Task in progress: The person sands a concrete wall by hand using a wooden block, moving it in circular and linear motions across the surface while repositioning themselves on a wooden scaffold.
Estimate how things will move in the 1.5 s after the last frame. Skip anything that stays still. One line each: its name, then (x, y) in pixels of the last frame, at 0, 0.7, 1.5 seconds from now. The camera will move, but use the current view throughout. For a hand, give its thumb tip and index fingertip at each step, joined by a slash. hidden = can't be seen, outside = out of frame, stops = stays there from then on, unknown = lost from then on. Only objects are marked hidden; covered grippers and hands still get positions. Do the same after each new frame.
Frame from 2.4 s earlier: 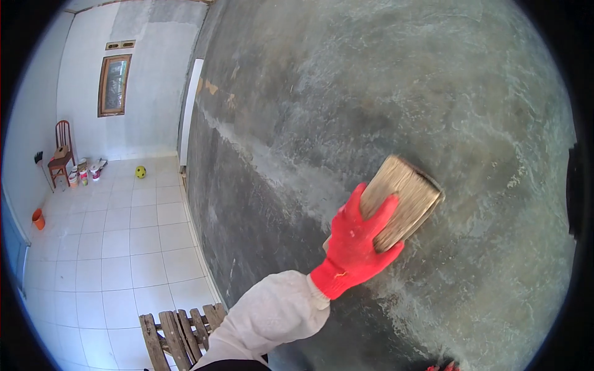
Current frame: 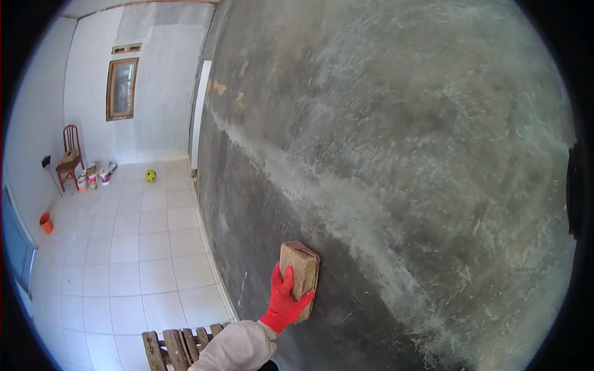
wooden sanding block: (298, 278) (306, 268) (348, 216)
left hand: (314, 286)/(296, 257) (323, 276)/(300, 243) (355, 243)/(343, 199)

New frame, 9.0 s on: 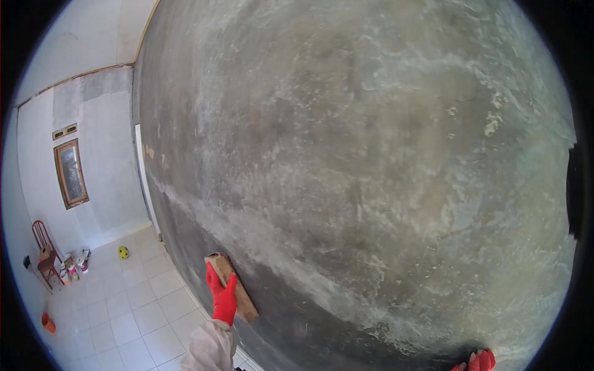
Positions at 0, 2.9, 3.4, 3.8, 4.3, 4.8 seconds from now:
wooden sanding block: (230, 285) (520, 343) hidden outside outside hidden

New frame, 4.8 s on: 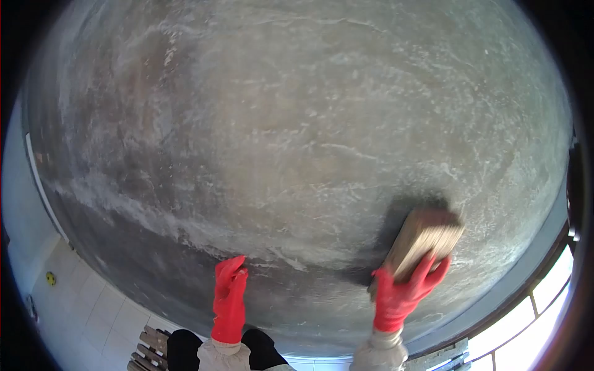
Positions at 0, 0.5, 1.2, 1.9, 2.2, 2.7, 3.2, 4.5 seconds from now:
wooden sanding block: (420, 249) (432, 219) (430, 222) (385, 229) (315, 303) (290, 302) (274, 261) (219, 256)
left hand: (243, 273)/(242, 257) (243, 272)/(243, 257) (245, 273)/(244, 258) (242, 283)/(234, 264) (242, 300)/(240, 283) (228, 322)/(230, 306) (218, 319)/(217, 301) (220, 287)/(210, 266)
right hand: (385, 265)/(436, 248) (398, 240)/(455, 208) (390, 246)/(450, 218) (361, 243)/(411, 218) (298, 311)/(315, 306) (272, 309)/(289, 304) (257, 270)/(271, 262) (207, 282)/(199, 260)

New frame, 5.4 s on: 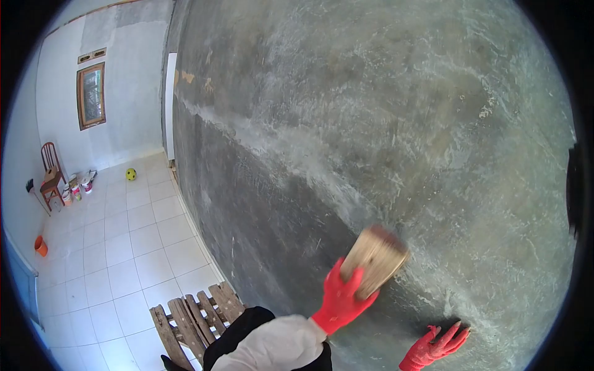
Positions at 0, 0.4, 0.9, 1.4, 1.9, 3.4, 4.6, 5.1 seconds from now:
wooden sanding block: (370, 264) (347, 269) (351, 212) (396, 181) (335, 186) (284, 188) hidden hidden
left hand: (373, 289)/(361, 263) (351, 289)/(337, 262) (354, 239)/(342, 205) (405, 212)/(404, 167) (353, 211)/(331, 174) (297, 208)/(277, 179) unknown
right hand: (443, 328)/(460, 319) (436, 324)/(459, 321) (437, 325)/(458, 323) (434, 325)/(456, 322) (439, 304)/(468, 304) (427, 293)/(452, 286) unknown

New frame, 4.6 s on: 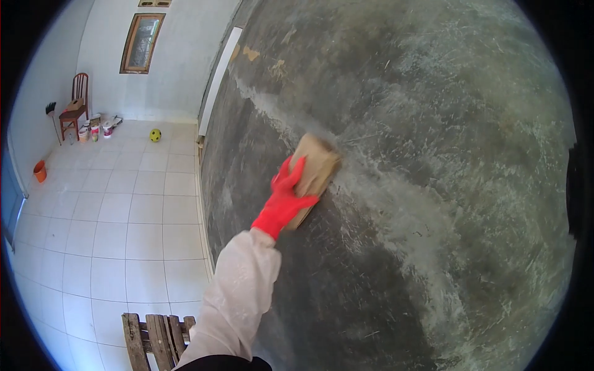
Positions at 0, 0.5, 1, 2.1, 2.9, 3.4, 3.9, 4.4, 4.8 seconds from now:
wooden sanding block: hidden hidden hidden (323, 264) (392, 335) outside outside hidden hidden

